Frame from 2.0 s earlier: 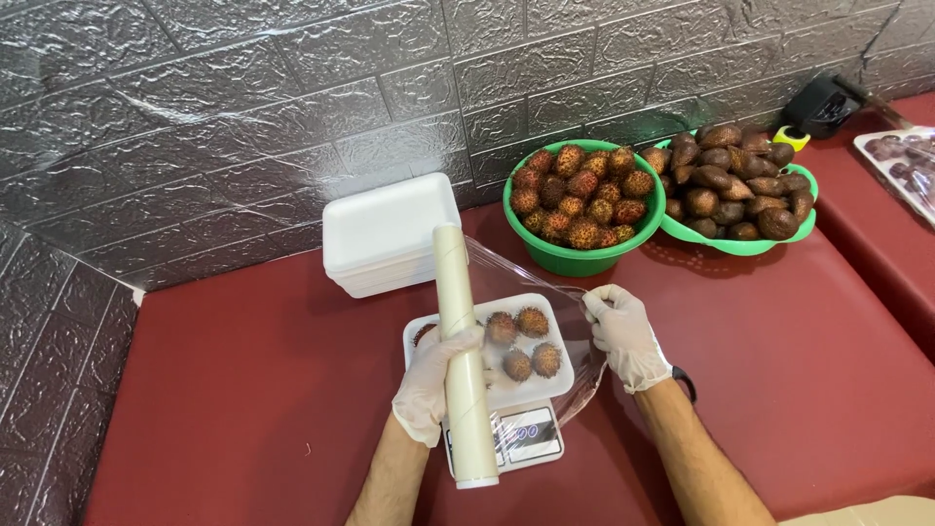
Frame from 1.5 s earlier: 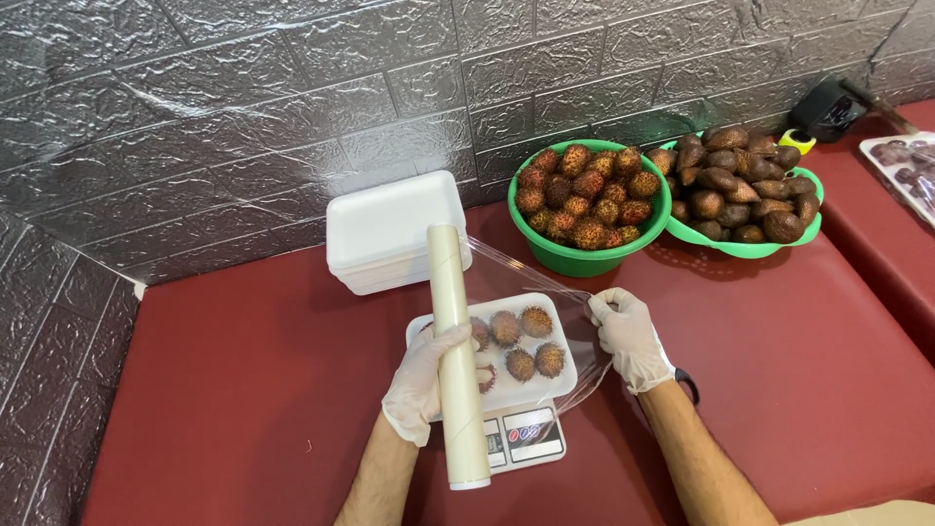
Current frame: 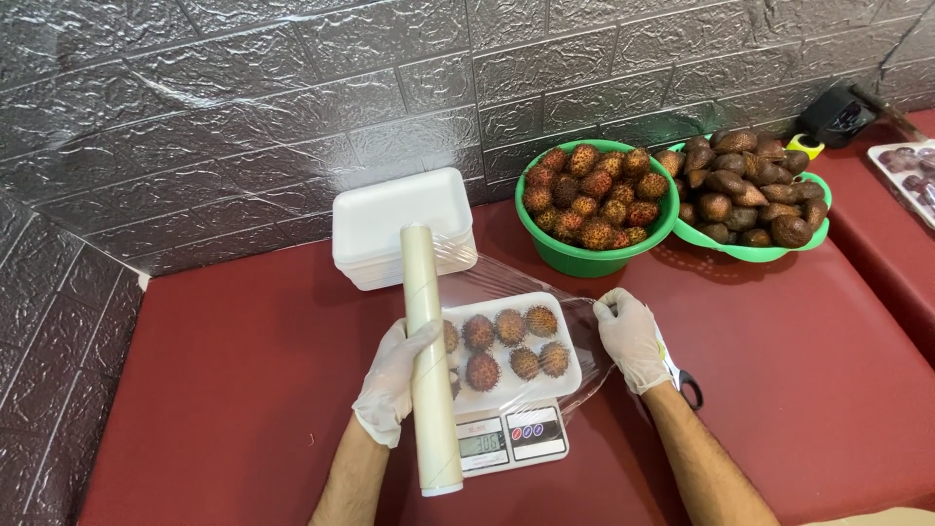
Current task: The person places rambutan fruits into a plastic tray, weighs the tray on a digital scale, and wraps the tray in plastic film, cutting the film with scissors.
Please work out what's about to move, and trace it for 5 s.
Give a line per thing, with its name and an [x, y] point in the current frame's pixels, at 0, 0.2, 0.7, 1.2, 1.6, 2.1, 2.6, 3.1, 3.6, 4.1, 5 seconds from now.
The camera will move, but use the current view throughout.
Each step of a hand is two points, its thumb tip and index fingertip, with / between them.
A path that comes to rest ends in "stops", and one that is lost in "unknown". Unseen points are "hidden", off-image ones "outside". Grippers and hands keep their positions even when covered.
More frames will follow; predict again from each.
roll of plastic film: [428, 359] [420, 360] [417, 364] [407, 372] [402, 375] [394, 380] [393, 387] [398, 392] stops
left hand: [443, 321]/[437, 326] [439, 325]/[424, 326] [427, 319]/[426, 326] [420, 327]/[412, 333] [417, 331]/[407, 335] [413, 343]/[398, 346] [409, 354]/[390, 349] [411, 355]/[403, 357] [409, 359]/[408, 357] stops
right hand: [598, 309]/[595, 312] [597, 308]/[594, 311] [602, 307]/[600, 311] [598, 309]/[598, 313] [595, 309]/[598, 313] [590, 313]/[594, 317] [585, 313]/[590, 316] [582, 328]/[563, 318] [563, 332]/[550, 322] [542, 336]/[537, 319] [538, 341]/[533, 313]

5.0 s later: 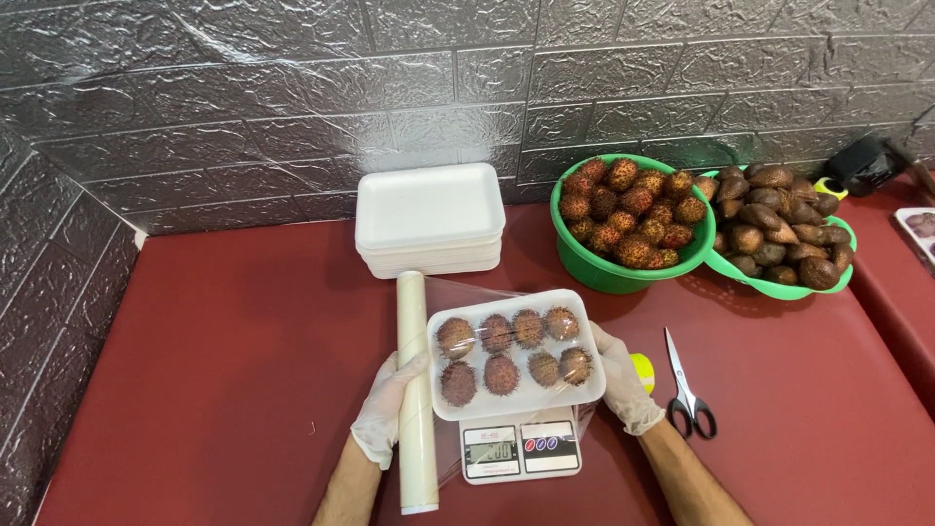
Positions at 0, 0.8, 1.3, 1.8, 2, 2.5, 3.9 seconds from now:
right hand: [561, 351]/[557, 321] [595, 319]/[563, 333] [579, 332]/[562, 338] [580, 338]/[568, 330] [577, 329]/[577, 333] [583, 310]/[563, 333] [572, 314]/[553, 323]

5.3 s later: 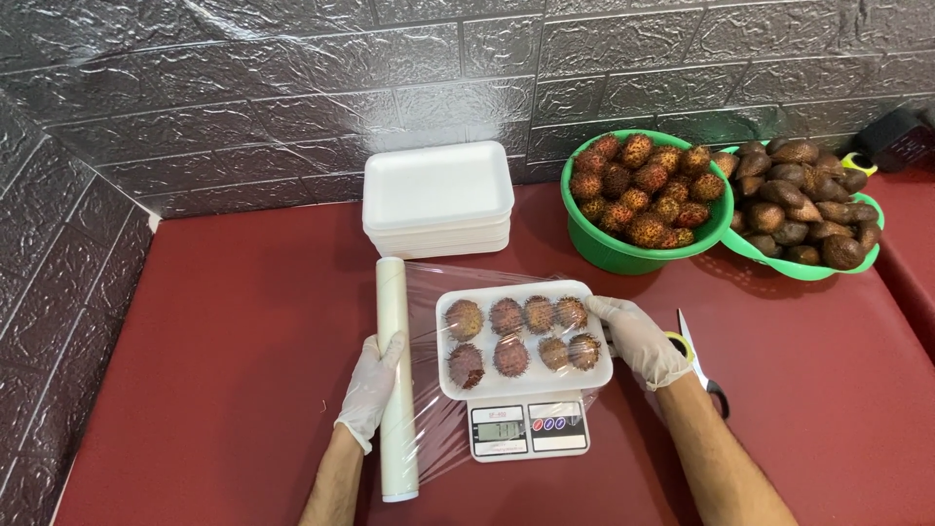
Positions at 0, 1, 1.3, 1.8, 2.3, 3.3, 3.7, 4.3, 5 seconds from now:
left hand: [398, 333]/[400, 342] [401, 329]/[397, 337] [407, 329]/[398, 333] [415, 330]/[402, 331] [422, 327]/[403, 329] [422, 328]/[402, 331] [421, 330]/[403, 332] stops
right hand: [583, 296]/[564, 310] [596, 322]/[589, 312] [607, 322]/[611, 314] [612, 333]/[590, 332] [588, 340]/[581, 327] [616, 330]/[617, 313] [617, 294]/[612, 285] [577, 294]/[571, 302] [571, 308]/[561, 316]

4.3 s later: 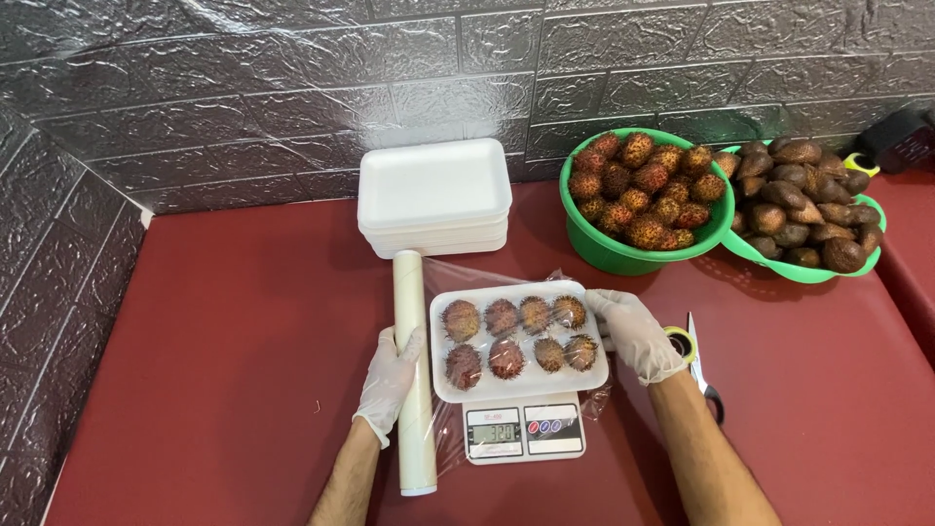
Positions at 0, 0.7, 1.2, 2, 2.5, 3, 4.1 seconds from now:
roll of plastic film: [413, 371] [403, 374] [385, 379] [386, 379] [386, 381] [395, 384] [396, 379]
left hand: [424, 327]/[407, 327] [422, 332]/[396, 331] [406, 342]/[365, 334] [413, 344]/[367, 330] [413, 343]/[367, 324] [421, 353]/[418, 323] [426, 352]/[416, 318]
right hand: [579, 291]/[572, 298] [573, 305]/[563, 313] [581, 295]/[578, 315] [586, 295]/[585, 311] [578, 299]/[569, 320] [576, 299]/[563, 315] [578, 294]/[556, 311]

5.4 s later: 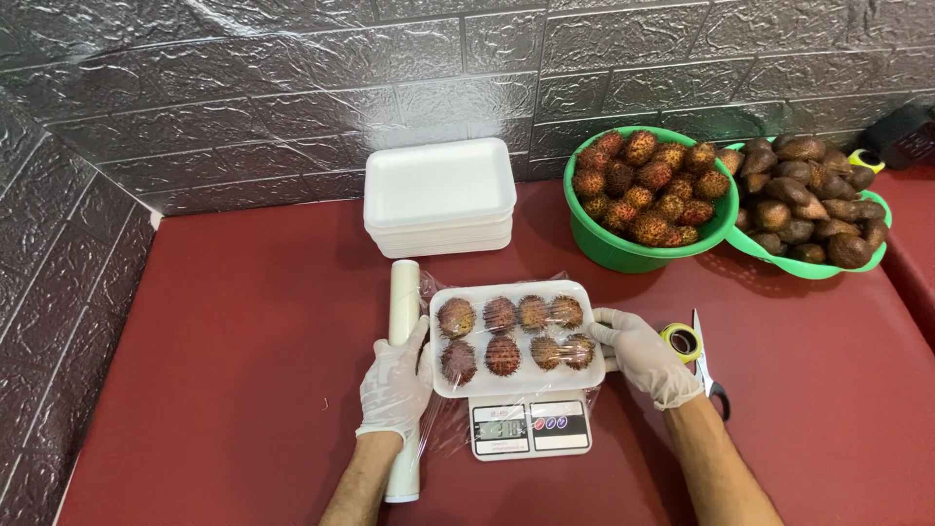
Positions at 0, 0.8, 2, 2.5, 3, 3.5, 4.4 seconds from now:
white tray of rambutans: [517, 339] [526, 331] [527, 331] [526, 331] [529, 331] [537, 325] [537, 325]
left hand: [430, 354]/[421, 319] [411, 340]/[407, 310] [408, 336]/[364, 316] [406, 342]/[366, 331] [392, 335]/[367, 329] [399, 331]/[369, 324] [399, 328]/[375, 320]
right hand: [583, 327]/[572, 327] [587, 320]/[576, 309] [594, 319]/[590, 305] [591, 320]/[582, 303] [596, 318]/[589, 301] [677, 314]/[677, 304] [727, 394]/[741, 378]

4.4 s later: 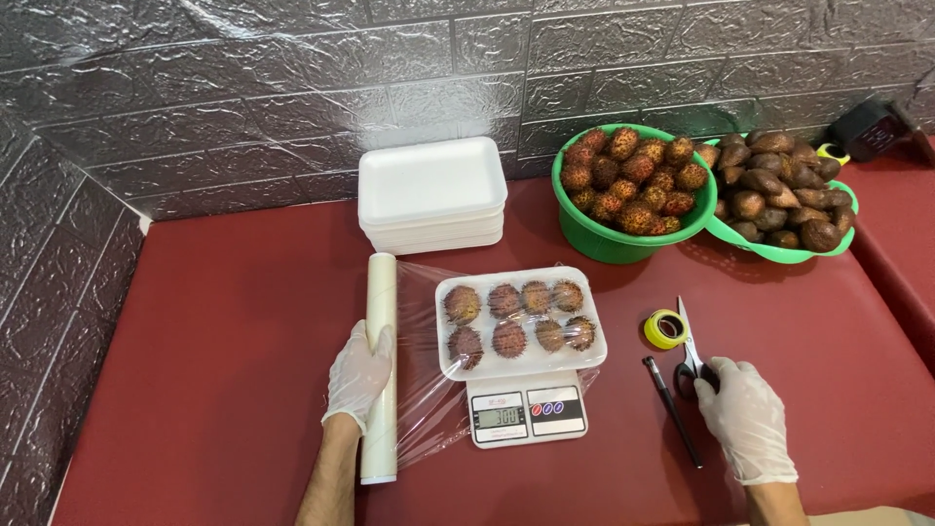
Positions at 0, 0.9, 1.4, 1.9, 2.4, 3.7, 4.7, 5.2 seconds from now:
black-handled scissors: [692, 359] [709, 381] [570, 450] [420, 525] outside [415, 515] [405, 475] [398, 455]
right hand: [700, 382]/[713, 366] [721, 409]/[718, 369] unknown

